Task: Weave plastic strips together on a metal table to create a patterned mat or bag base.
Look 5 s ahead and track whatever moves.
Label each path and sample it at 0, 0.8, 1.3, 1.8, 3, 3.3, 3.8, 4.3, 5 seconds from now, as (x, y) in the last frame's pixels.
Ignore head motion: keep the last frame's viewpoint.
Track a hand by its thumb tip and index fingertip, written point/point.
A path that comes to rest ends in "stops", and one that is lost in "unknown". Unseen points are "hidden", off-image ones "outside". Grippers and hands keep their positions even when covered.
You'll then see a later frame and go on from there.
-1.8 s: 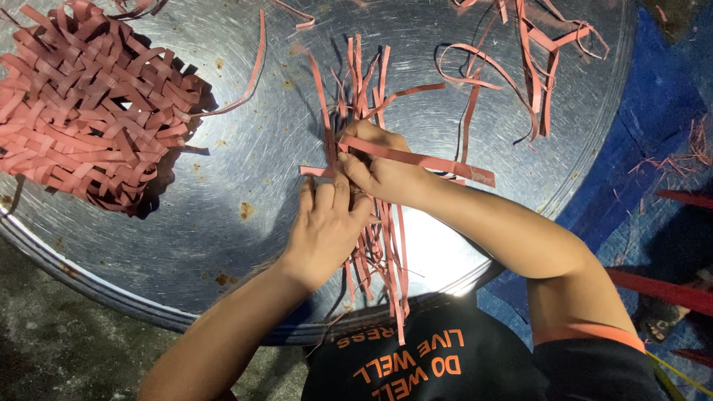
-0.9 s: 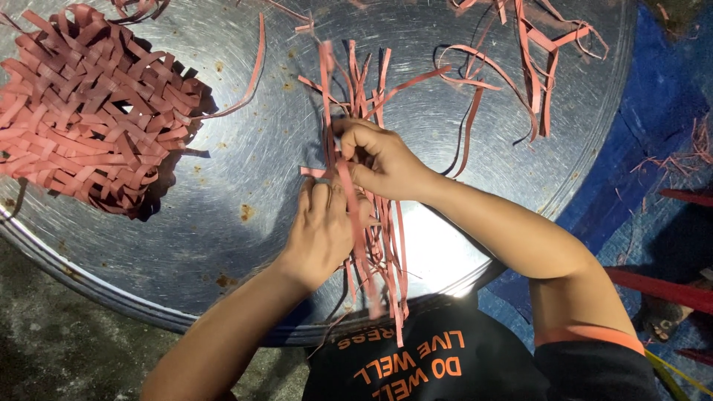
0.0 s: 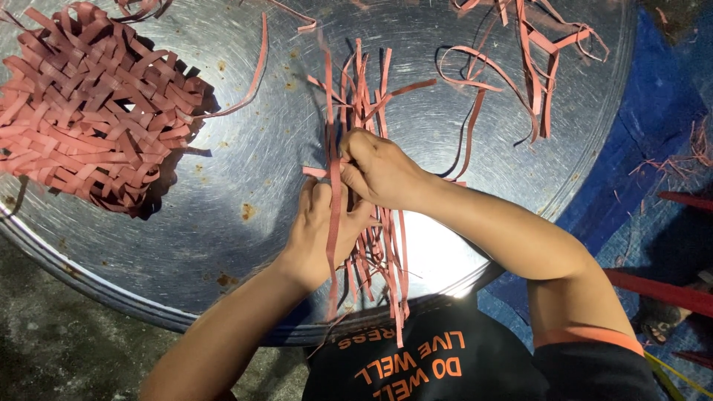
wide pink plastic strip: (335, 180) (353, 175) (335, 172) (318, 154) (311, 152) (314, 152) stops
partly woven bunch of pink strips: (379, 212) (378, 211) (379, 206) (379, 200) (375, 191) (372, 191) (371, 187) (377, 203) (377, 199)
right hand: (338, 167)/(348, 159) (348, 156)/(350, 151) (356, 157)/(343, 164) (351, 155)/(341, 149) (347, 150)/(346, 149) (350, 150)/(349, 151) (341, 138)/(339, 142) (344, 148)/(342, 144) (336, 143)/(342, 140)

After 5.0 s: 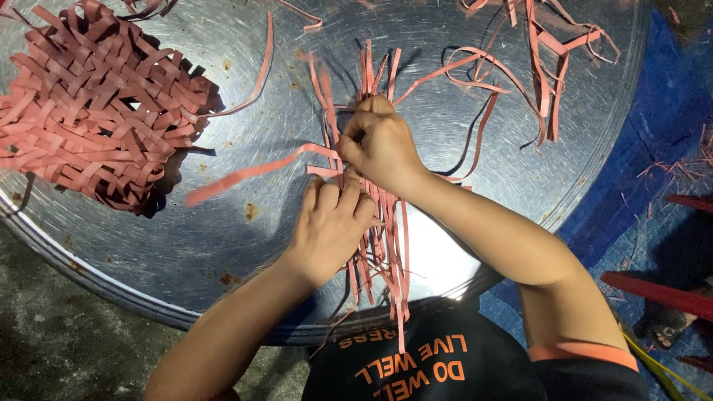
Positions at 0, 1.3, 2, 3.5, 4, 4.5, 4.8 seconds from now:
wide pink plastic strip: (323, 150) (323, 159) (324, 158) (319, 151) (322, 150) (336, 135) (337, 144)
right hand: (342, 141)/(348, 138) (350, 153)/(367, 163) (356, 146)/(371, 161) (338, 150)/(340, 147) (327, 158)/(334, 150) (336, 148)/(345, 144) (337, 140)/(338, 148)

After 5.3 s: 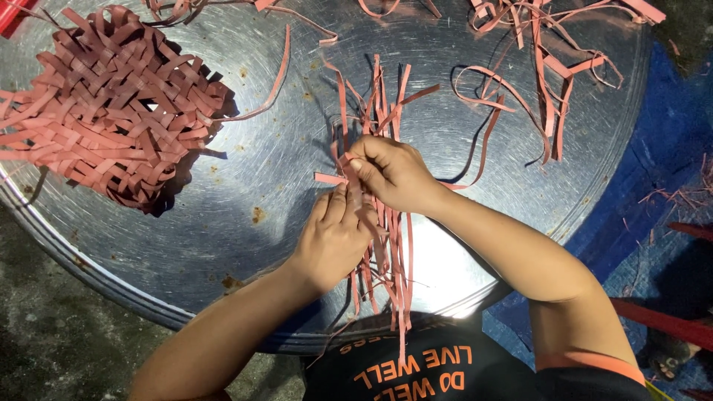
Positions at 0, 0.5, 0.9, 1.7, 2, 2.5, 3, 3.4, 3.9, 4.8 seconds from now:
wide pink plastic strip: (351, 173) (326, 163) (324, 163) (322, 170) (323, 171) (320, 172) (318, 175) (318, 179) (316, 179) (309, 178)
partly woven bunch of pink strips: (385, 214) (386, 214) (386, 215) (381, 191) (384, 192) stops
left hand: (383, 219)/(366, 202) (390, 226)/(366, 200) (389, 227)/(366, 205) (388, 236)/(366, 207) (391, 232)/(367, 198) (390, 231)/(370, 196) (383, 218)/(371, 192) (381, 217)/(374, 196) stops
right hand: (354, 161)/(354, 170) (341, 162)/(346, 156) (344, 166)/(340, 164) (397, 171)/(396, 161) (411, 183)/(417, 178) (418, 214)/(419, 188) (416, 213)/(421, 190) (417, 205)/(416, 190) (416, 205)/(416, 190) (418, 209)/(414, 181)

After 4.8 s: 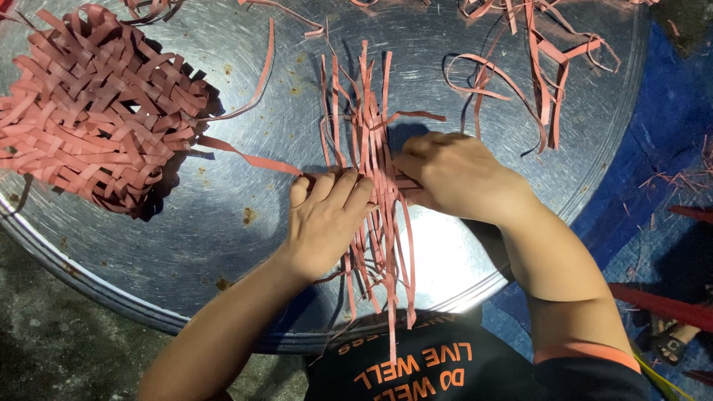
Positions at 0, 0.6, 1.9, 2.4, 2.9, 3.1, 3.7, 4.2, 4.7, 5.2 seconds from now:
wide pink plastic strip: (299, 172) (298, 170) (318, 172) (319, 171) (313, 170) (316, 171) (318, 168) (318, 168) (324, 167) (328, 170)
partly woven bunch of pink strips: (380, 184) (369, 192) (358, 192) (359, 192) (360, 190) (361, 193) (372, 218) stops
left hand: (375, 204)/(366, 185) (380, 211)/(355, 187) (348, 223)/(340, 194) (350, 221)/(342, 194) (354, 217)/(341, 192) (354, 216)/(340, 191) (351, 213)/(340, 193) (353, 214)/(325, 186) (351, 216)/(323, 194) (313, 177)/(307, 176)
right hand: (410, 199)/(406, 171) (370, 209)/(365, 170) (361, 210)/(360, 171) (363, 210)/(360, 172) (363, 210)/(360, 169) (358, 204)/(364, 176) (330, 172)/(317, 153) (328, 169)/(327, 159) (330, 171)/(335, 162) (331, 171)/(335, 161)

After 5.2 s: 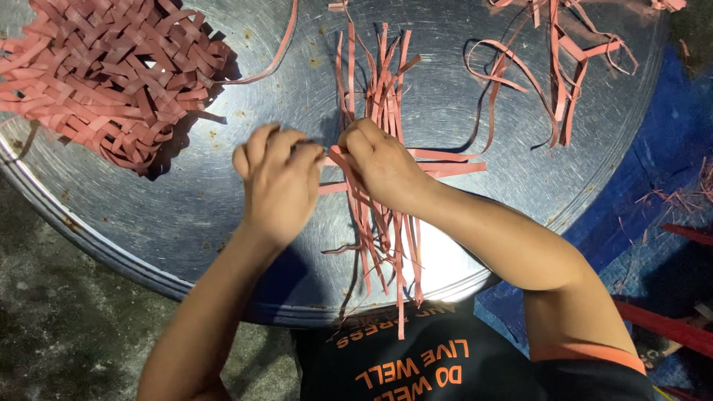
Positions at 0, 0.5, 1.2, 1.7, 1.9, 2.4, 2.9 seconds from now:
wide pink plastic strip: (336, 154) (418, 157) stops
left hand: (321, 159)/(315, 158) (337, 111)/(338, 105) (343, 92)/(342, 102) (327, 91)/(346, 94) (340, 91)/(344, 105) (344, 97)/(325, 106) (318, 94)/(328, 104)

